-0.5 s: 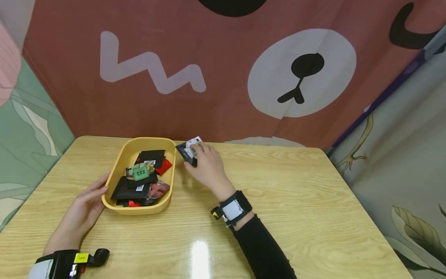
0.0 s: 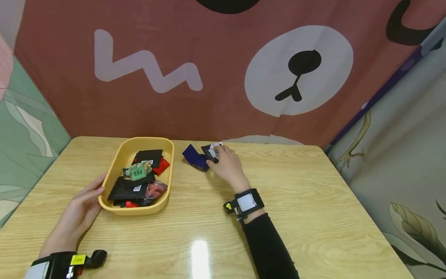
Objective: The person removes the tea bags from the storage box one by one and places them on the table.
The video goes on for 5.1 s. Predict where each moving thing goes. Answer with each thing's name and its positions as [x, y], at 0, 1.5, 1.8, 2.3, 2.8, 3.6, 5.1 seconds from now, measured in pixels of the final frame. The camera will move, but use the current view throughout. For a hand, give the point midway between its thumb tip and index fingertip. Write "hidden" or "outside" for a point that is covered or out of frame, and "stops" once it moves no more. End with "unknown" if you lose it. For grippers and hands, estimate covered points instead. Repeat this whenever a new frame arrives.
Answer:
white patterned tea bag: [212, 151] hidden [227, 161] stops
green patterned tea bag: [139, 172] [139, 172] [139, 172] [139, 172] [133, 172] [128, 172] [240, 150]
right hand: [212, 154] [209, 151] [180, 147] [134, 169] [133, 174] [126, 180] [240, 150]

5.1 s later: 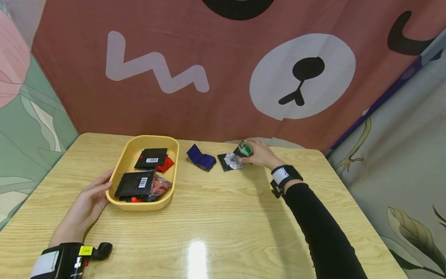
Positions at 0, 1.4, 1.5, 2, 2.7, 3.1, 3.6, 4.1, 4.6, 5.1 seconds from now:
green patterned tea bag: [243, 150] [255, 165] stops
black tea bag with barcode: [135, 184] [135, 184] [135, 184] [135, 184] [135, 184] [129, 185] [129, 185] [128, 186] [131, 177] [173, 162]
right hand: [243, 151] [245, 154] [240, 152] [194, 159] [135, 185] [126, 191] [130, 191] [132, 190] [134, 180] [173, 163]

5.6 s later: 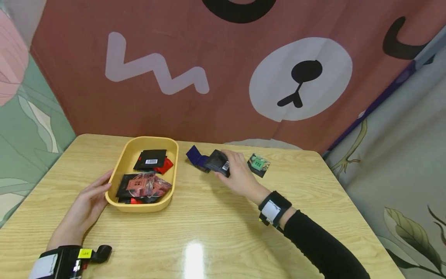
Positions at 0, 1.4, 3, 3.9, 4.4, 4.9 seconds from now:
black tea bag with barcode: [217, 162] [283, 166] [284, 171] stops
right hand: [220, 162] [286, 165] [188, 167] [135, 191] [136, 191] [139, 187]

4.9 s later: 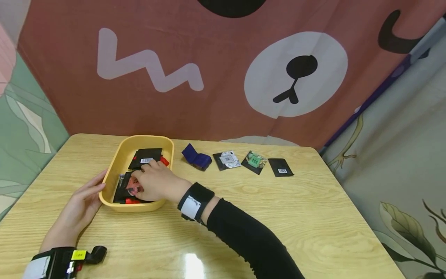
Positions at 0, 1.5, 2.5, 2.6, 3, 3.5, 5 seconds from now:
pink and black tea bag: [132, 186] [197, 185] [192, 188] stops
pink and black tea bag: [146, 189] [146, 189] [146, 189] [146, 189] [146, 189] [136, 189] [130, 174]
right hand: [134, 186] [200, 188] [190, 171] [185, 169] [153, 179] [130, 186] [130, 177]

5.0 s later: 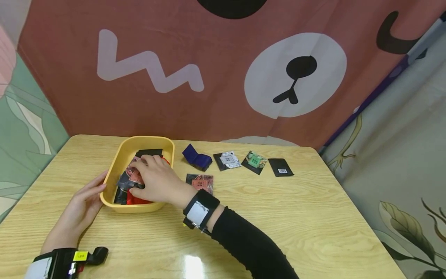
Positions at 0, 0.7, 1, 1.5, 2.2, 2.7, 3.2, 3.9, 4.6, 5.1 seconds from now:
pink and black tea bag: [132, 175] [162, 165] [186, 168] [210, 178] [226, 189] stops
bright red tea bag: [137, 198] [137, 198] [137, 198] [137, 198] [137, 198] [137, 198] [137, 198] [137, 198] [134, 190] [134, 189]
right hand: [131, 178] [161, 168] [184, 172] [209, 181] [224, 192] [222, 191] [201, 181] [147, 186] [130, 194] [132, 195]

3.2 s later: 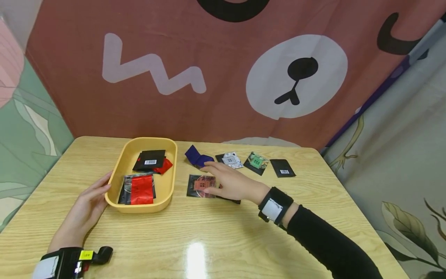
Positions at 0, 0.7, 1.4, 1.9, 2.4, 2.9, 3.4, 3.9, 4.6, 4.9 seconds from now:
bright red tea bag: [142, 190] [142, 190] [139, 192] [139, 191] [138, 184] [138, 174] [136, 179] [161, 188] [209, 191] [225, 191]
right hand: [204, 181] [151, 186] [134, 194] [136, 195] [134, 186] [138, 176] [138, 179] [164, 187] [212, 194] [229, 194]

